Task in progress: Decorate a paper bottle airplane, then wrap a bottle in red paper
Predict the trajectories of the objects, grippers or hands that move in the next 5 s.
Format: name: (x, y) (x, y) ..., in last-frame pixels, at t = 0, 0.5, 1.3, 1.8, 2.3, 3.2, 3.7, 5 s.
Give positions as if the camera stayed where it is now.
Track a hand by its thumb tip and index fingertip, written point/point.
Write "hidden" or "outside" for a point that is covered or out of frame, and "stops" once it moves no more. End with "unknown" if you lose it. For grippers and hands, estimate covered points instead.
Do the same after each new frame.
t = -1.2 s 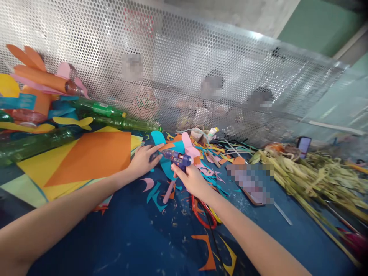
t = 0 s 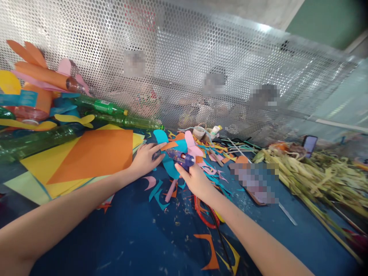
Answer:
dark blue glue gun: (182, 158) (188, 156) (186, 157) (192, 154) (187, 156) (192, 154) (219, 142) hidden
left hand: (163, 154)/(166, 143) (163, 154)/(166, 143) (164, 154)/(167, 143) (163, 154)/(166, 144) (163, 154)/(166, 143) (164, 155)/(167, 144) (164, 155)/(165, 144) (164, 158)/(169, 153)
right hand: (176, 164)/(175, 167) (180, 161)/(181, 169) (179, 163)/(178, 173) (185, 159)/(185, 164) (180, 162)/(181, 168) (186, 160)/(188, 166) (207, 147)/(209, 159) (178, 151)/(176, 148)

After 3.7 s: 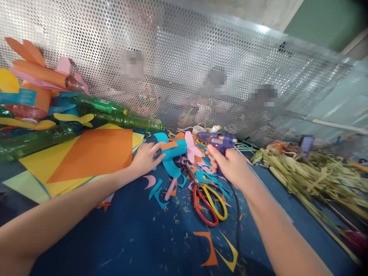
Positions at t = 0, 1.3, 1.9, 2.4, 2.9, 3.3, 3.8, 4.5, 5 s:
dark blue glue gun: (219, 141) hidden (221, 177) stops
red and yellow handled scissors: (205, 198) (205, 198) (205, 198) (207, 202) (206, 195) (212, 152) (206, 146) stops
left hand: (164, 154)/(165, 143) (164, 157)/(169, 152) (165, 157)/(167, 151) (161, 150)/(161, 137) (158, 147)/(156, 137) (157, 147)/(156, 137) (157, 147)/(156, 138) (162, 158)/(162, 138) (154, 137)/(157, 139)
right hand: (207, 146)/(209, 158) (178, 150)/(176, 147) (182, 149)/(175, 146) (201, 186)/(207, 188) (211, 198)/(212, 193) (211, 157)/(211, 155) (211, 147)/(207, 145) (182, 172)/(181, 173) (174, 187)/(177, 181)

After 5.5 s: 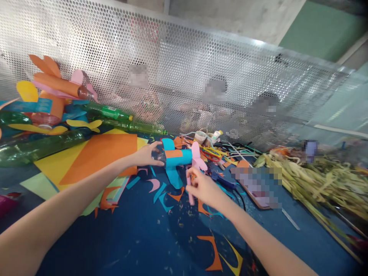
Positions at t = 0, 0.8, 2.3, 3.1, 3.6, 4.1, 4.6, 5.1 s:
pink pen: (190, 188) (195, 181) (197, 186) (190, 177) stops
left hand: (163, 165)/(163, 144) (187, 186)/(189, 189) (192, 191)/(192, 199) (181, 208)/(179, 192) stops
right hand: (190, 188)/(188, 180) (187, 173)/(192, 178) (185, 183)/(193, 187) (186, 172)/(192, 179) (187, 172)/(192, 179) (187, 172)/(192, 179) (187, 173)/(192, 181) (186, 175)/(192, 183)

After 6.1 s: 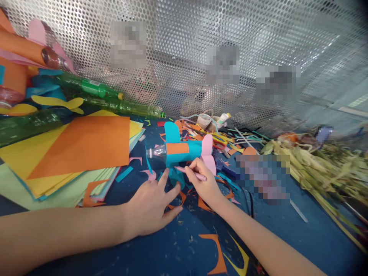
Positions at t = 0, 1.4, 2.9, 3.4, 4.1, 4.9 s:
right hand: (186, 168)/(192, 175) (191, 163)/(193, 170) (186, 165)/(192, 171) stops

